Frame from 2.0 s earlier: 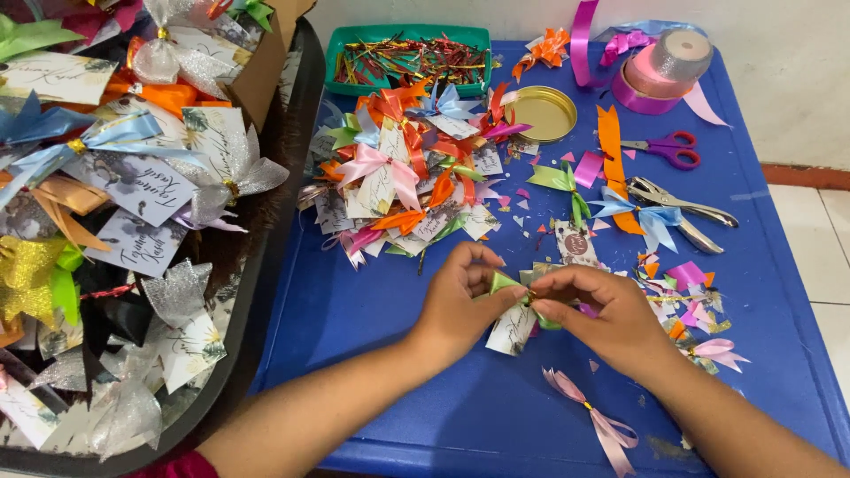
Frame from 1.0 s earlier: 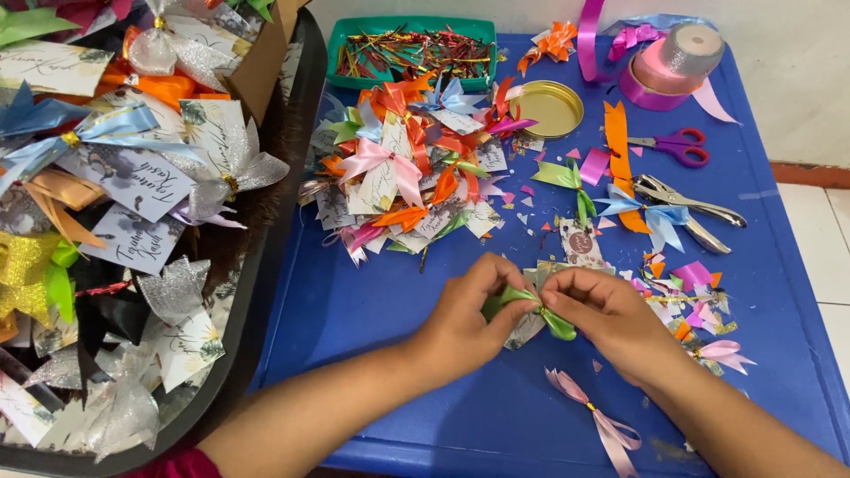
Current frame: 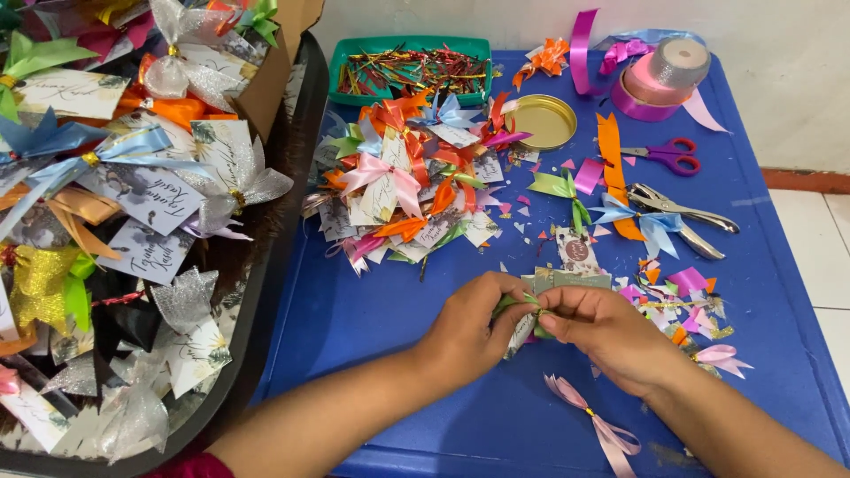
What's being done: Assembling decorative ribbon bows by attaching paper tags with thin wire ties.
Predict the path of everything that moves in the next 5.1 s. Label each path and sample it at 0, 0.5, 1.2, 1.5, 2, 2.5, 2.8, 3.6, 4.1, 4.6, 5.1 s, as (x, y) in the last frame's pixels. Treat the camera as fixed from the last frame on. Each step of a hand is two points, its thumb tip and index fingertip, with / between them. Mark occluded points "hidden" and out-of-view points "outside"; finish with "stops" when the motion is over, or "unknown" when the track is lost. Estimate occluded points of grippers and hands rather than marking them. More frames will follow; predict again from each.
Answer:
light green ribbon bow: (523, 305) (522, 293) (522, 294) (521, 294) (524, 292) (520, 285) (529, 282) (523, 302) (521, 302) (536, 307) (526, 267)
white paper tag with script: (521, 332) (523, 326) (518, 321) (516, 317) (512, 322) (517, 328) (523, 321) (538, 337) (531, 330) (531, 326) (523, 296)
left hand: (523, 311)/(521, 296) (521, 310)/(501, 274) (521, 309)/(507, 271) (516, 305)/(506, 270) (515, 304)/(510, 268) (516, 303)/(503, 275) (521, 303)/(504, 282) (488, 267)/(517, 279) (514, 317)/(527, 302) (515, 321)/(528, 294) (501, 280)/(503, 262)
right hand: (544, 323)/(530, 315) (549, 310)/(537, 298) (549, 312)/(538, 299) (548, 314)/(541, 302) (547, 313)/(544, 298) (542, 315)/(547, 293) (549, 308)/(546, 295) (550, 311)/(551, 295) (546, 323)/(544, 304) (547, 329)/(543, 313) (551, 319)/(561, 274)

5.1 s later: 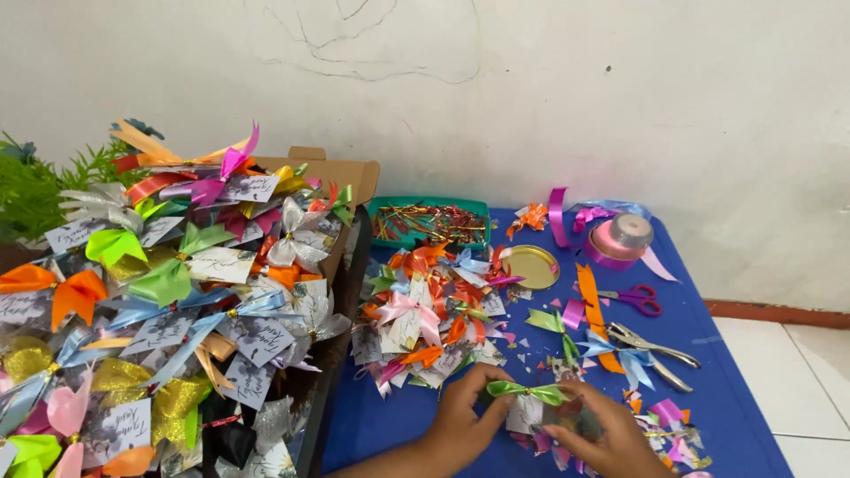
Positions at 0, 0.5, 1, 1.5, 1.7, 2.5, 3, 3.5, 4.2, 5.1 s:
light green ribbon bow: (526, 390) (522, 386) (543, 312) (431, 260) (442, 258) stops
white paper tag with script: (525, 414) (524, 415) (546, 338) (443, 276) (459, 268) stops
light green ribbon bow: (559, 328) (559, 328) (559, 328) (559, 328) (559, 328) (559, 328) (559, 328) (559, 328) (519, 369) (528, 371)
stack of printed paper tags: (541, 415) (541, 415) (541, 415) (541, 415) (541, 415) (571, 418) (606, 379) (601, 418) stops
left hand: (508, 402)/(509, 387) (506, 400)/(502, 375) (499, 393)/(489, 362) (510, 411)/(512, 394) (510, 415)/(514, 397) (542, 437)/(544, 414) (533, 404)/(542, 411) (534, 424)/(537, 406) (522, 383)/(520, 381) (521, 386)/(520, 383)
right hand: (550, 435)/(554, 392) (563, 414)/(554, 411) (560, 352)/(558, 357) (456, 286)/(459, 280) (507, 295)/(512, 280) (560, 433)/(561, 401) (610, 372)/(604, 382) (576, 357)/(588, 331) (540, 387)/(535, 374) (537, 375)/(529, 380)

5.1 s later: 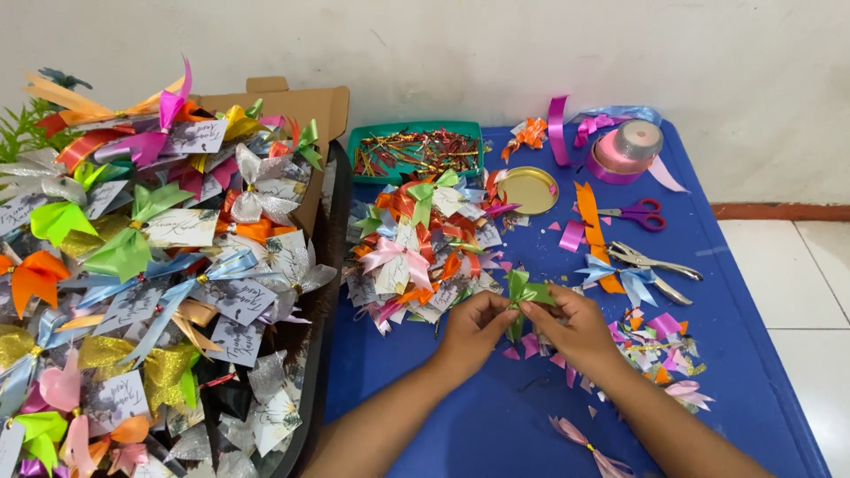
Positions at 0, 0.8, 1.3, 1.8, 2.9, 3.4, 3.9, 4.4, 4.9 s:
light green ribbon bow: (521, 300) (526, 308) (524, 319) (518, 308) (532, 339) (527, 338) (531, 326) (523, 319) (523, 323)
stack of printed paper tags: (590, 341) (590, 341) (590, 341) (590, 341) (590, 341) (590, 341) (590, 341) (569, 290) (581, 274)
left hand: (514, 315)/(513, 312) (516, 325)/(521, 316) (520, 322)/(521, 329) (503, 302)/(524, 319) (522, 340)/(523, 352) (518, 332)/(515, 347) (520, 330)/(519, 336) (512, 319)/(514, 313) (513, 322)/(516, 318)
right hand: (529, 304)/(521, 309) (539, 304)/(528, 314) (539, 308)/(534, 310) (538, 308)/(528, 312) (545, 309)/(532, 304) (526, 315)/(520, 312) (594, 303)/(592, 297) (583, 302)/(578, 307) (593, 270)/(590, 253)

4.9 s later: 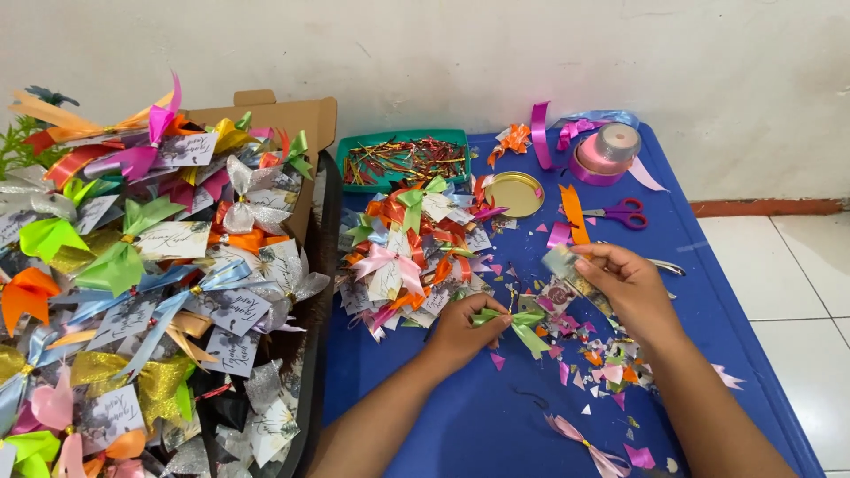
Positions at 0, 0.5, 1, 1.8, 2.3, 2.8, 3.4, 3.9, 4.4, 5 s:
light green ribbon bow: (514, 321) (508, 321) (510, 321) (507, 319) (505, 318) (506, 317) (504, 309) (515, 315) (513, 303) (509, 308)
small floral paper tag: hidden (563, 283) (531, 292) (529, 279) (523, 294) (522, 302) (522, 311) (521, 320) (520, 329) (507, 337)
stack of printed paper tags: (567, 270) (546, 271) stops
left hand: (504, 320)/(507, 316) (501, 319)/(506, 315) (503, 318)/(505, 316) (502, 313)/(501, 312) (500, 311)/(497, 312) (502, 312)/(500, 311) (499, 303)/(486, 285) (512, 314)/(501, 313) (510, 314)/(508, 313) (496, 316)/(509, 319)
right hand: (580, 266)/(577, 250) (567, 301)/(563, 255) (533, 303)/(534, 296) (537, 290)/(531, 280) (527, 298)/(525, 290) (525, 306)/(519, 298) (529, 313)/(518, 306) (510, 327)/(510, 321) (519, 307)/(520, 291) (517, 316)/(510, 296)

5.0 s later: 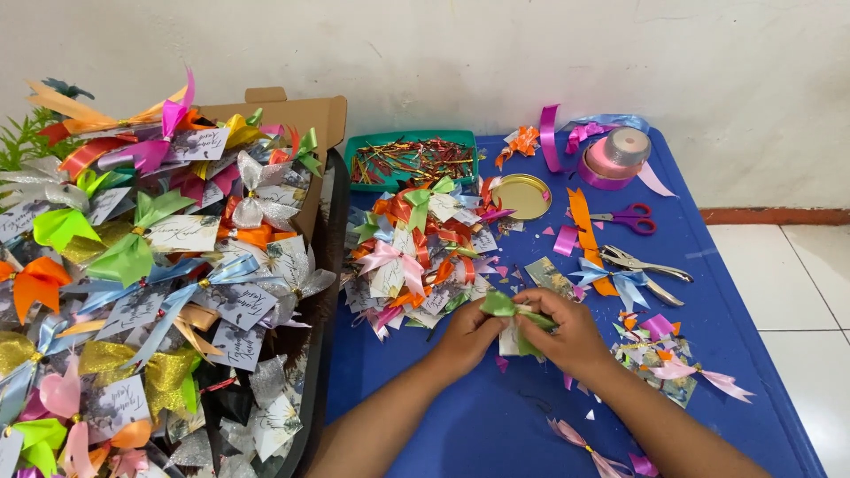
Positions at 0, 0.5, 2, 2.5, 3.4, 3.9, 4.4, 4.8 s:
small floral paper tag: (511, 340) (509, 338) (493, 321) (495, 320) (493, 325) (491, 323) (486, 316) (485, 314)
right hand: (521, 319)/(515, 300) (517, 317)/(514, 291) (522, 317)/(524, 303) (515, 313)/(523, 302) (524, 323)/(519, 317) (519, 329)/(517, 326) (522, 319)/(519, 323) (519, 315)/(513, 315)

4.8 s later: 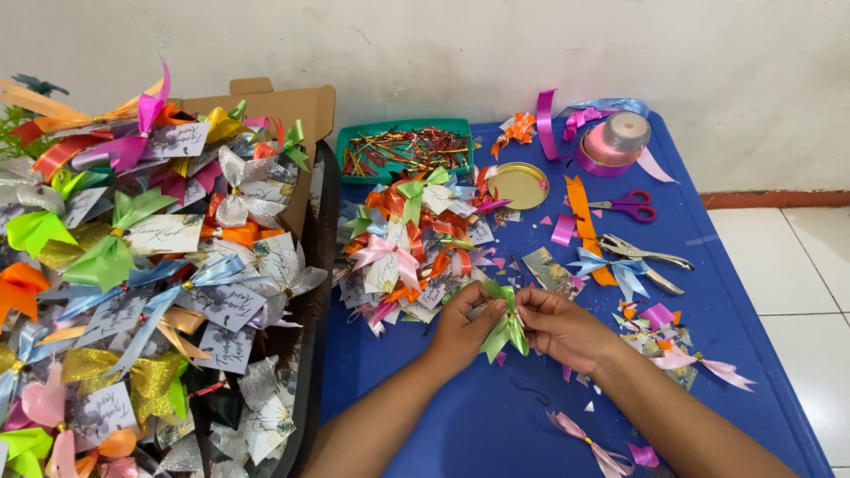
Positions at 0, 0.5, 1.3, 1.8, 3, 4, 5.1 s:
light green ribbon bow: (507, 320) (505, 317) (512, 318) (517, 320) (510, 309) (504, 294) (405, 237)
left hand: (503, 299)/(502, 309) (502, 295)/(501, 302) (512, 307)/(507, 304) (517, 314)/(509, 310) (504, 305)/(502, 306) (502, 293)/(498, 301) (511, 330)/(506, 345)
right hand: (516, 308)/(510, 308) (512, 302)/(501, 308) (520, 306)/(512, 310) (519, 312)/(512, 313) (528, 303)/(519, 302) (514, 309)/(514, 306) (424, 242)/(420, 229)

